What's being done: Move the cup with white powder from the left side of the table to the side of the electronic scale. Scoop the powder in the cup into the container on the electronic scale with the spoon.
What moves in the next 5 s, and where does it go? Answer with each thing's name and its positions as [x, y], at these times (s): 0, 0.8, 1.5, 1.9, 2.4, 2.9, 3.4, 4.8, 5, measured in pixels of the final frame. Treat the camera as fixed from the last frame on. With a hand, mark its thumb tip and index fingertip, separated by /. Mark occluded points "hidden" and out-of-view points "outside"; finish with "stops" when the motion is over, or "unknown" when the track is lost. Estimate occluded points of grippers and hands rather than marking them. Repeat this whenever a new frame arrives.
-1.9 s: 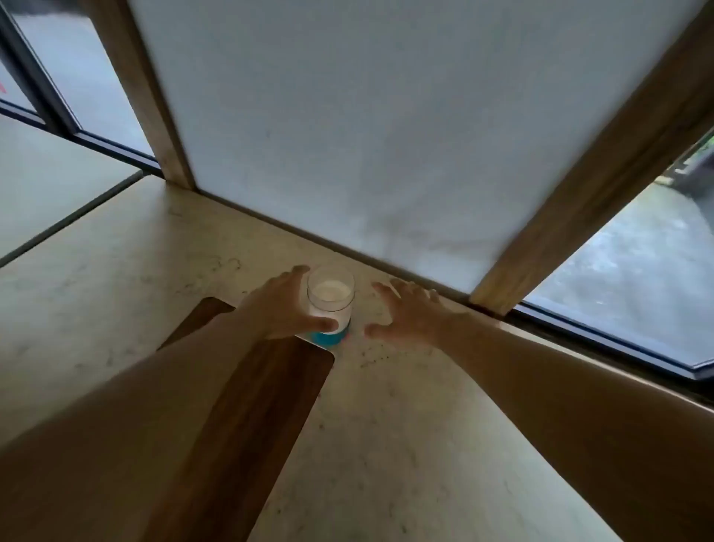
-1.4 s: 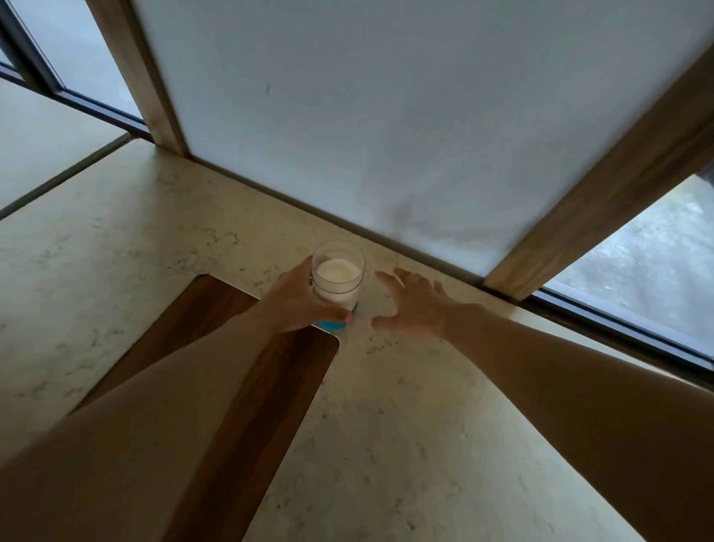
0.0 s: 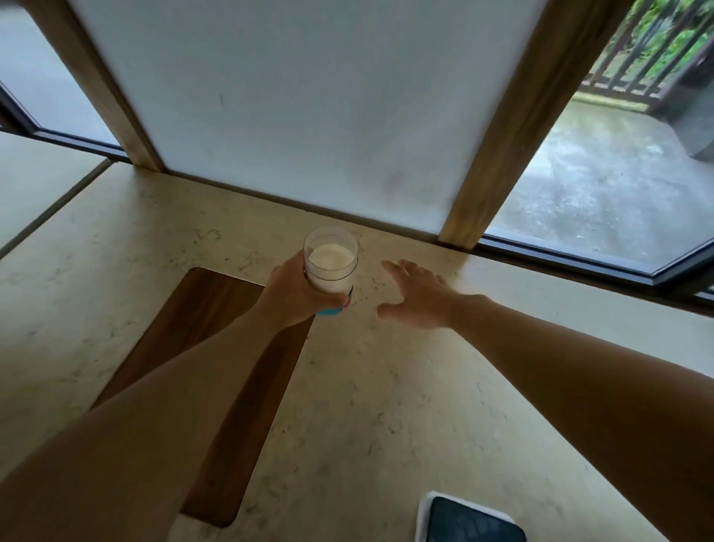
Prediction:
clear cup with blue base and white powder: [330, 269] [403, 406] outside outside outside outside outside outside outside
left hand: [350, 300]/[331, 253] [424, 471]/[404, 380] outside/[429, 526] outside outside outside outside outside outside
right hand: [376, 309]/[385, 256] [450, 454]/[476, 370] outside outside outside outside outside outside outside

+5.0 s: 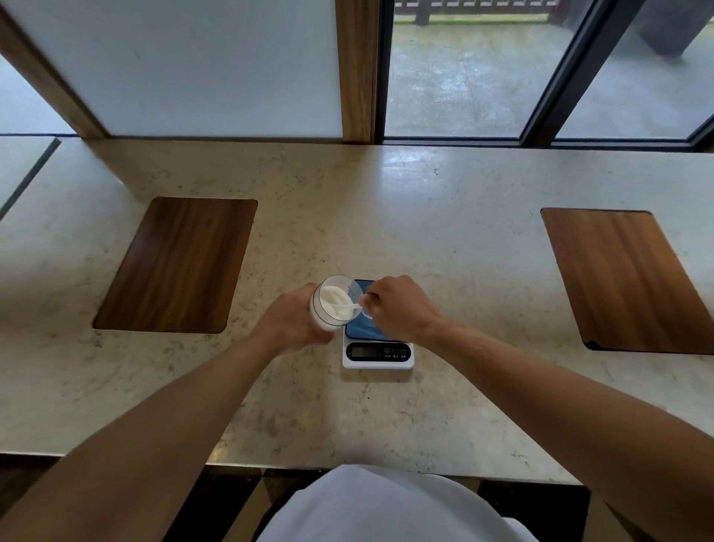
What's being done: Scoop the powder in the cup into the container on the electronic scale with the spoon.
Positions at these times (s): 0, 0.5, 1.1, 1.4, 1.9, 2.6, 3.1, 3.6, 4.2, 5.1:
clear cup with blue base and white powder: [334, 304] [329, 298] [331, 295] [327, 296] [315, 301] [313, 302] [313, 304] [317, 307] [321, 310] [333, 318]
white plastic spoon: [355, 306] [358, 295] [366, 289] [369, 280] [386, 287] [393, 303] [395, 303] [397, 303] [379, 284] [351, 317]
left hand: [338, 335]/[327, 291] [339, 329]/[325, 284] [341, 328]/[327, 287] [341, 325]/[326, 288] [327, 331]/[311, 293] [321, 333]/[308, 295] [325, 334]/[309, 295] [329, 337]/[313, 299] [331, 339]/[315, 301] [337, 349]/[325, 305]
right hand: [369, 294]/[379, 315] [375, 284]/[382, 306] [387, 276]/[389, 299] [393, 268]/[394, 289] [412, 277]/[413, 299] [414, 294]/[416, 315] [410, 294]/[414, 310] [409, 298]/[418, 308] [398, 285]/[408, 296] [365, 310]/[371, 316]

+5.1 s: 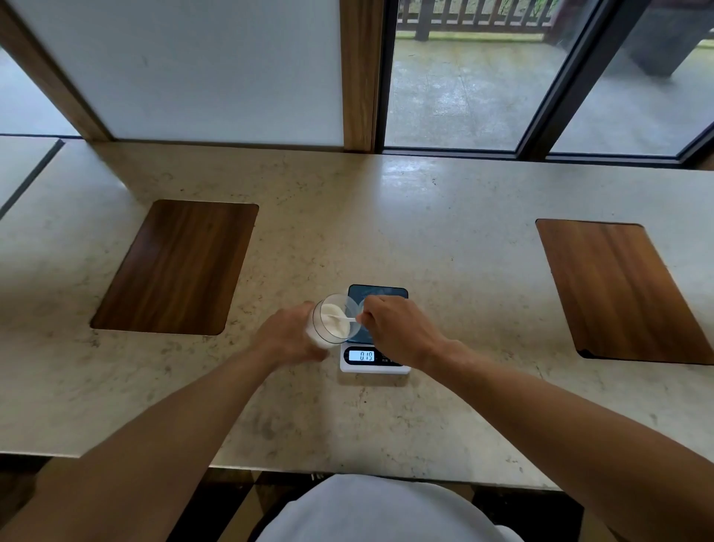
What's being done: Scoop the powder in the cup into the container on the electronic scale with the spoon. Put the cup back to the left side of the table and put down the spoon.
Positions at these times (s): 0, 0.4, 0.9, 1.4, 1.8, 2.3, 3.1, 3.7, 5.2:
clear cup with blue base and white powder: [331, 321] [334, 323] [331, 316] [332, 308] [319, 312] [308, 318] [311, 327] [311, 327] [296, 242]
white plastic spoon: [350, 320] [355, 320] [357, 311] [365, 293] [377, 289] [392, 307] [393, 307] [392, 307] [334, 234]
left hand: [335, 351]/[324, 308] [336, 352]/[326, 307] [338, 346]/[326, 303] [344, 335]/[327, 301] [331, 337]/[313, 304] [319, 346]/[303, 312] [322, 356]/[305, 318] [323, 356]/[306, 317] [312, 262]/[288, 238]
right hand: [364, 313]/[369, 320] [366, 306]/[370, 320] [376, 300]/[376, 319] [388, 281]/[389, 298] [402, 280]/[401, 301] [414, 299]/[412, 318] [406, 299]/[408, 312] [402, 310]/[409, 315] [340, 243]/[336, 250]

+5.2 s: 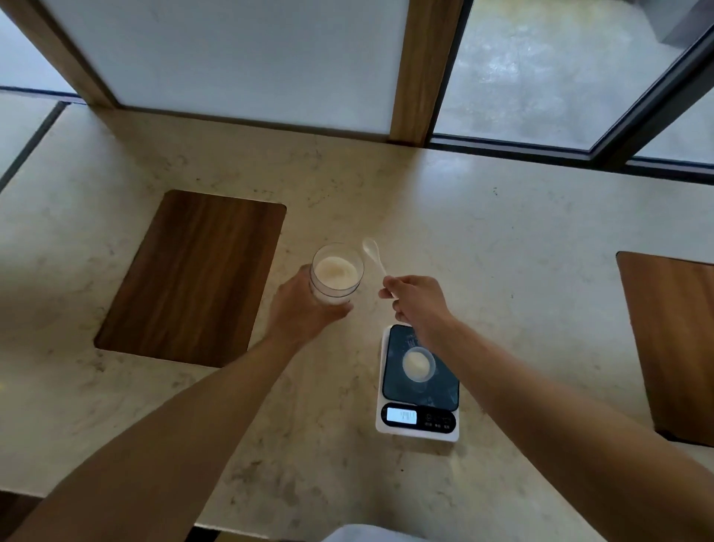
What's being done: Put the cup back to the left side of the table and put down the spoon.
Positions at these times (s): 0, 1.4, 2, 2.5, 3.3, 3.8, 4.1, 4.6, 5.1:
clear cup with blue base and white powder: [336, 277] [271, 163] stops
white plastic spoon: [382, 268] [322, 189] [318, 191] [335, 201] [448, 296] [481, 408] [476, 408] stops
left hand: [354, 306]/[325, 269] [295, 175]/[263, 158] [292, 185]/[252, 161] [310, 226]/[268, 195] [382, 370]/[355, 306] [400, 430]/[382, 360] [396, 441]/[377, 371] [393, 443]/[374, 376] [397, 433]/[374, 377]
right hand: [388, 281]/[383, 289] [328, 200]/[326, 202] [324, 202]/[322, 204] [342, 217]/[339, 219] [451, 319]/[448, 320] [483, 416]/[482, 420] [476, 429]/[475, 442] [473, 432]/[473, 439] [470, 427]/[469, 433]

